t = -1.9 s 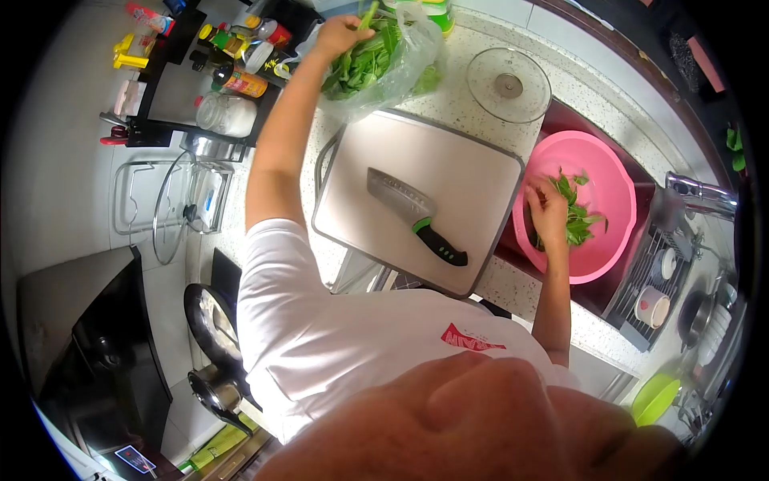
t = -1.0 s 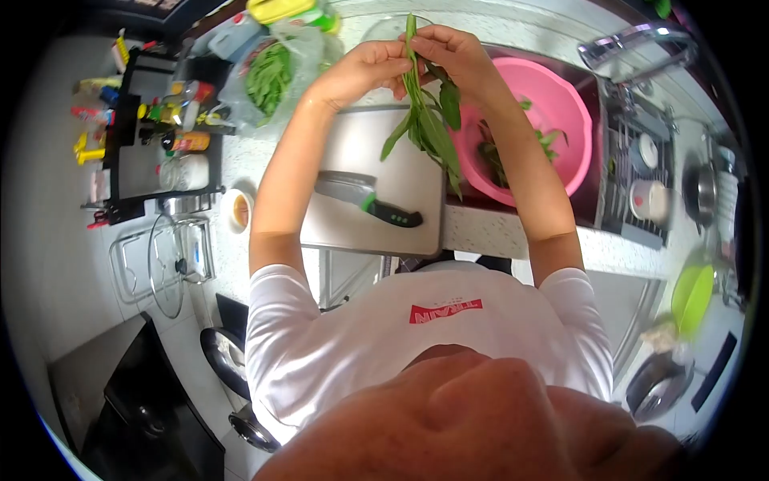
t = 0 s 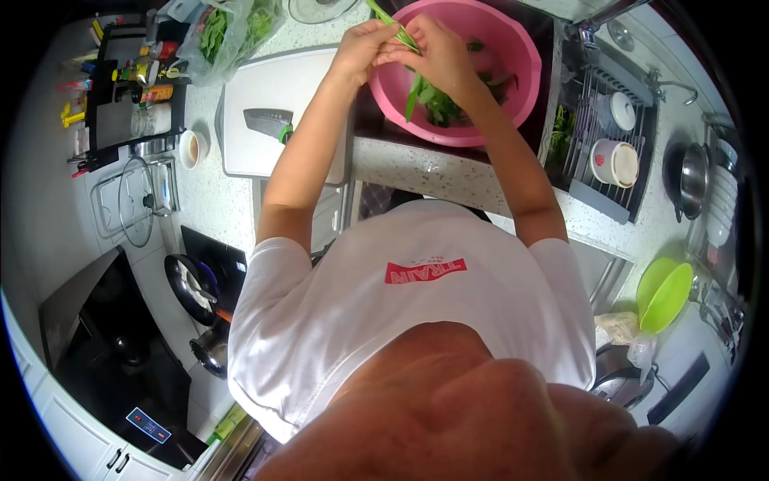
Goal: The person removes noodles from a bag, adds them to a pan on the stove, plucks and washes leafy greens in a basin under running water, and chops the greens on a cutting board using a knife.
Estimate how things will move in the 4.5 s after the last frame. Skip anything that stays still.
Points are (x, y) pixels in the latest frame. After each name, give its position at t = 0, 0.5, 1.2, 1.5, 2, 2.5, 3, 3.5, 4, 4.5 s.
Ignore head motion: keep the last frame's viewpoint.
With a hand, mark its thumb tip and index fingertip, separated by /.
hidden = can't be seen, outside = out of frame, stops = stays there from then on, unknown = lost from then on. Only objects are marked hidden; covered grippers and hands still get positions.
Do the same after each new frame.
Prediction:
leafy green stalk: (408, 48) (452, 61) (425, 73) (422, 63) (427, 69) (419, 83) (422, 87) (416, 79) (438, 77) (434, 72)
left hand: (393, 26)/(396, 32) (410, 12)/(407, 25) (414, 29)/(415, 34) (410, 27)/(407, 38) (420, 27)/(408, 36) (422, 38)/(418, 43) (405, 31)/(410, 38) (406, 32)/(403, 37) (402, 33)/(404, 39) (401, 41)/(402, 44)
right hand: (402, 47)/(412, 32) (443, 41)/(441, 43) (429, 48)/(422, 43) (416, 49)/(423, 45) (431, 49)/(427, 55) (432, 56)/(434, 59) (442, 57)/(441, 58) (413, 73)/(407, 81) (447, 60)/(437, 63) (434, 59)/(430, 62)

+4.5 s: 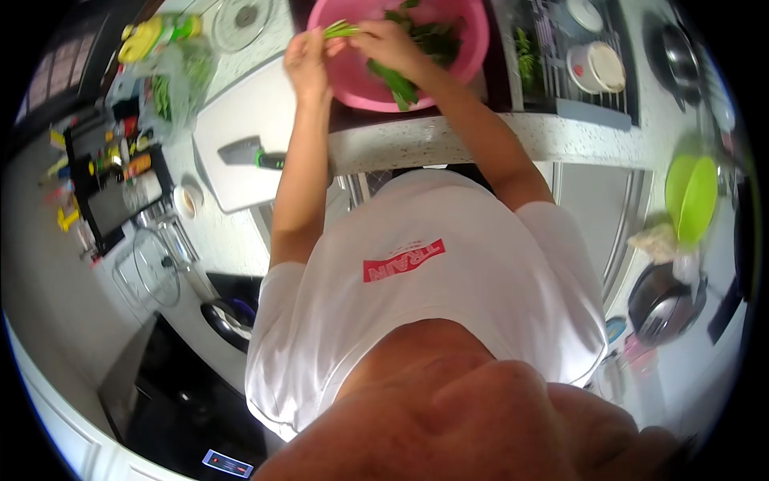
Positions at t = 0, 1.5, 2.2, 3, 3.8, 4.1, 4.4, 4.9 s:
single green leaf: hidden hidden (151, 120) (215, 87) (250, 67) (398, 5) (529, 34) hidden
left hand: (314, 31)/(316, 33) (154, 98)/(152, 96) (133, 104)/(136, 108) (186, 63)/(192, 55) (222, 41)/(230, 31) (228, 68)/(234, 58) (205, 95)/(210, 89) (164, 89)/(159, 88)
right hand: (355, 33)/(354, 37) (436, 16)/(441, 5) (272, 52)/(267, 46) (205, 77)/(205, 82) (248, 64)/(246, 65) (405, 15)/(405, 4) (530, 44)/(534, 48) (465, 22)/(475, 15)

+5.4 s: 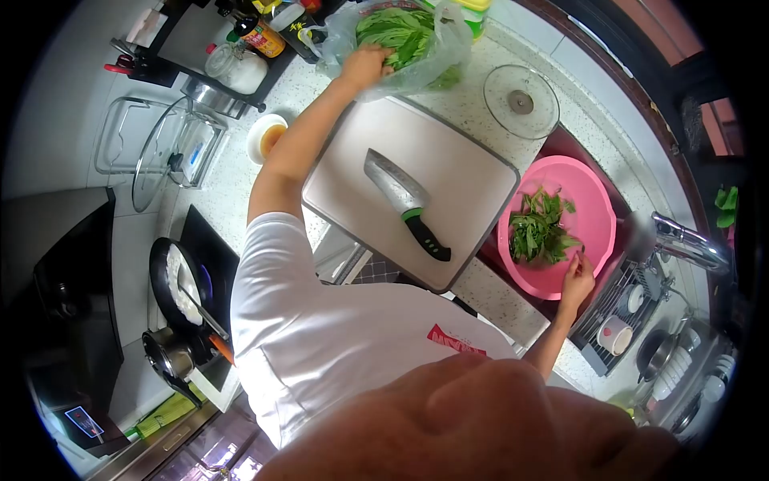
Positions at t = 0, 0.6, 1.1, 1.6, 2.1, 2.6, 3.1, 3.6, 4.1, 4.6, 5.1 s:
leafy green stalk: hidden hidden (424, 44) (580, 246) (592, 285) (576, 279) (579, 280) (583, 272) (586, 285) (585, 293) (586, 298)
left hand: (388, 61)/(391, 49) (410, 45)/(409, 38) outside (610, 223)/(607, 218) (625, 265)/(620, 263) (610, 251)/(601, 249) (609, 254)/(595, 255) (611, 246)/(599, 249) (610, 256)/(601, 259) (610, 269)/(600, 270) (608, 276)/(602, 275)
right hand: (578, 255)/(579, 251) (566, 261)/(567, 256) (559, 231)/(561, 222) (601, 234)/(593, 229) (613, 278)/(603, 274) (605, 256)/(604, 244) (591, 264)/(589, 262) (583, 291)/(580, 285) (614, 311)/(614, 310) (613, 309)/(616, 302) (607, 284)/(607, 278)

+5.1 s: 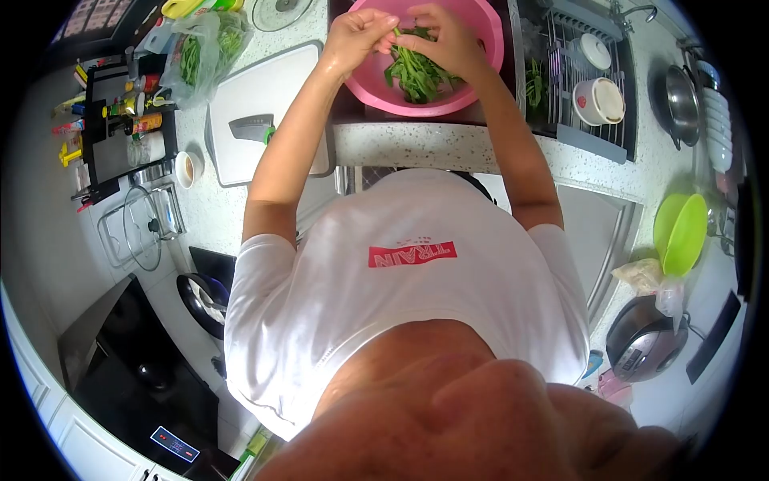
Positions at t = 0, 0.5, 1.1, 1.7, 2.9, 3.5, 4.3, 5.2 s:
leafy green stalk: (408, 60) (412, 69) (404, 68) (396, 66) (399, 77) hidden hidden hidden
bunch of plucked green leaves: (427, 67) (427, 67) (427, 67) (427, 67) (427, 67) (427, 67) (426, 52) (415, 57)
left hand: (393, 21)/(396, 27) (388, 26)/(393, 32) (377, 25)/(383, 30) (380, 29)/(378, 37) (379, 38)/(381, 44) (444, 73)/(441, 68) (426, 83)/(415, 53) (388, 41)/(406, 47)
right hand: (408, 27)/(412, 24) (402, 47)/(400, 51) (404, 51)/(401, 58) (392, 56)/(395, 54) (396, 49)/(389, 57) (436, 61)/(439, 57) (428, 76)/(426, 51) (410, 39)/(420, 36)

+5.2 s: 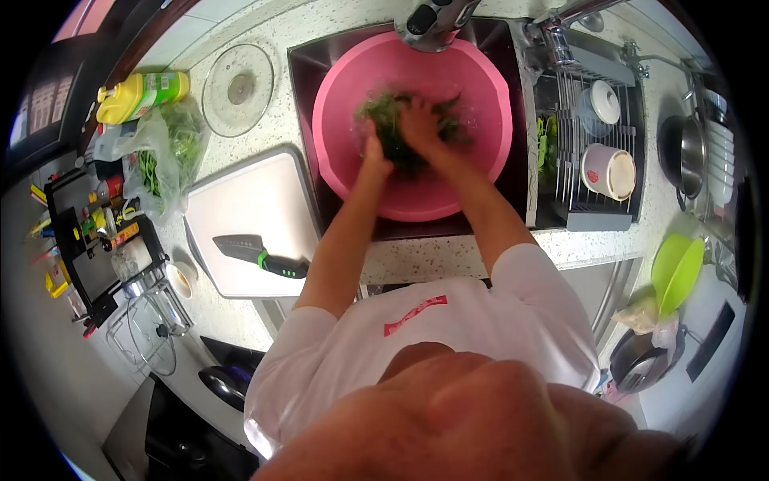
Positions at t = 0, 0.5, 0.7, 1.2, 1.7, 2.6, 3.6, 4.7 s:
bunch of plucked green leaves: (402, 126) (415, 124) (412, 133) (403, 149) (408, 140) (409, 157) (323, 149) (302, 175)
left hand: (372, 119)/(393, 120) (406, 130)/(386, 126) (407, 119)/(392, 88) (395, 146)/(390, 135) (391, 167)/(385, 148) (401, 136)/(402, 141) (322, 153)/(309, 128) (305, 181)/(287, 160)
right hand: (398, 112)/(408, 105) (406, 118)/(414, 94) (411, 115)/(414, 85) (412, 148)/(405, 134) (428, 147)/(420, 129) (399, 136)/(404, 136) (396, 97)/(401, 94) (364, 101)/(365, 98)

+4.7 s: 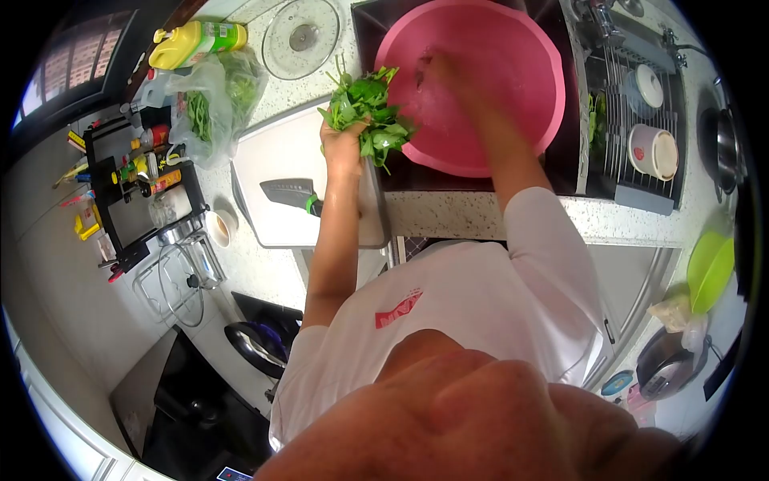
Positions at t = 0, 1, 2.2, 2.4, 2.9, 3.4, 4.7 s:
bunch of plucked green leaves: (365, 112) (492, 88) (456, 52) (454, 10) (485, 36) (477, 47) (517, 28)
left hand: (369, 118)/(352, 96) (504, 86)/(489, 66) (456, 44)/(443, 29) (454, 8)/outside (471, 19)/(481, 8) (458, 18)/(493, 19) outside/(510, 9)
right hand: (421, 63)/(422, 61) (540, 70)/(493, 69) (540, 36)/(533, 35) (517, 42)/(506, 41) outside (460, 34)/(467, 31) (520, 4)/(516, 2)

